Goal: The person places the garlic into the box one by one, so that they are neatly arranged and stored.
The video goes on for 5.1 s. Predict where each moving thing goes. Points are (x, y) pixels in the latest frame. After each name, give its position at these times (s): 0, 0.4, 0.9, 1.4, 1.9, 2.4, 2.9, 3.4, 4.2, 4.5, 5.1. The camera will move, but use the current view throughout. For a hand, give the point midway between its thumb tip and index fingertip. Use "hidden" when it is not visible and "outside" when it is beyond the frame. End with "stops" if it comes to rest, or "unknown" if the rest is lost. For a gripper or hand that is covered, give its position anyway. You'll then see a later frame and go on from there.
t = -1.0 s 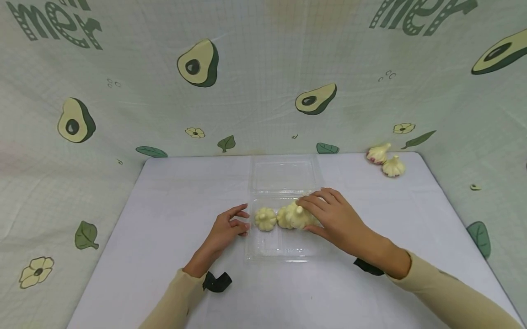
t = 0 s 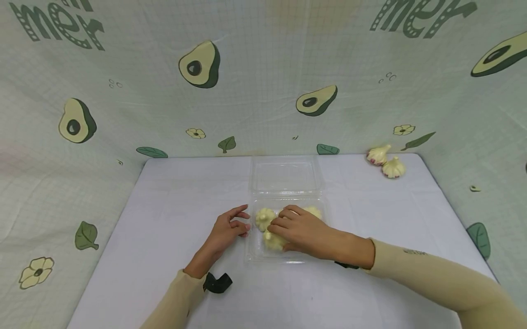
white garlic bulb: (274, 239) (269, 245) (266, 246) (265, 246) (265, 244) stops
right hand: (279, 244) (274, 248) (272, 248) (268, 242) (272, 241) (300, 218) (345, 191) (379, 178) (403, 171) stops

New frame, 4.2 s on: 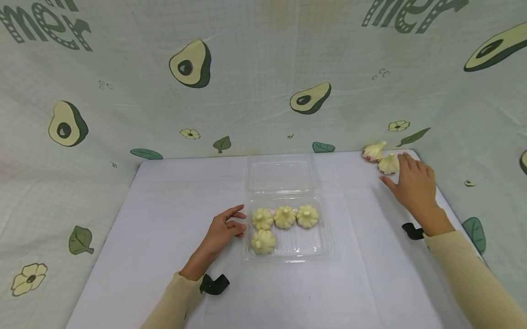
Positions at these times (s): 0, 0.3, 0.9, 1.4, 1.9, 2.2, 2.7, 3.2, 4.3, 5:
white garlic bulb: (389, 164) (389, 164) (388, 164) (387, 165) (387, 164) (387, 164) (391, 168) (377, 172) (305, 220) (291, 235)
right hand: (398, 167) (399, 166) (398, 166) (396, 165) (396, 166) (396, 166) (399, 169) (384, 175) (309, 222) (295, 240)

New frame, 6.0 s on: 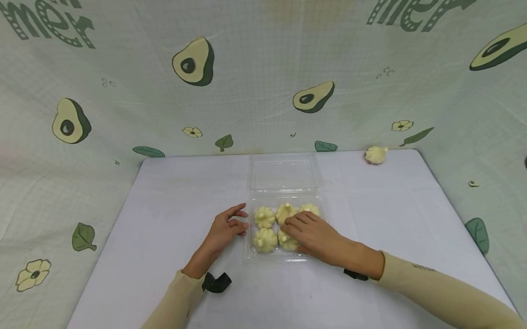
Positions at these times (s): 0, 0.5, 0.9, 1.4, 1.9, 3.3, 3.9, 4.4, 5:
right hand: (291, 243) (291, 244) (292, 244) (292, 242) (298, 236) (382, 169) (393, 163) (390, 159) (386, 156)

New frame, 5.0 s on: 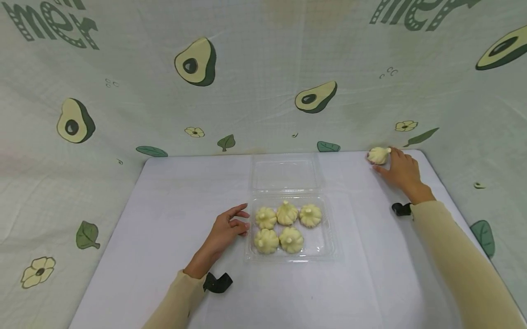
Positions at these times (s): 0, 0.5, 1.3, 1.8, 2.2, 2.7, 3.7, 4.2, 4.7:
white garlic bulb with purple base: (378, 155) (376, 155) (374, 155) (373, 157) (367, 160) (354, 176) (323, 222) (315, 234) (314, 236)
right hand: (390, 157) (383, 158) (382, 156) (381, 157) (374, 161) (361, 179) (328, 227) (319, 237) (318, 239)

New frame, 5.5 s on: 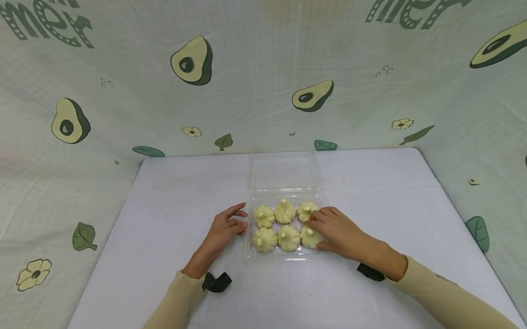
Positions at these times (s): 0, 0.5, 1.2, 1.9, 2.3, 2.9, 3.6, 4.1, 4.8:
right hand: (314, 241) (315, 241) (318, 236) (335, 194) (333, 186) (329, 184) (325, 186) stops

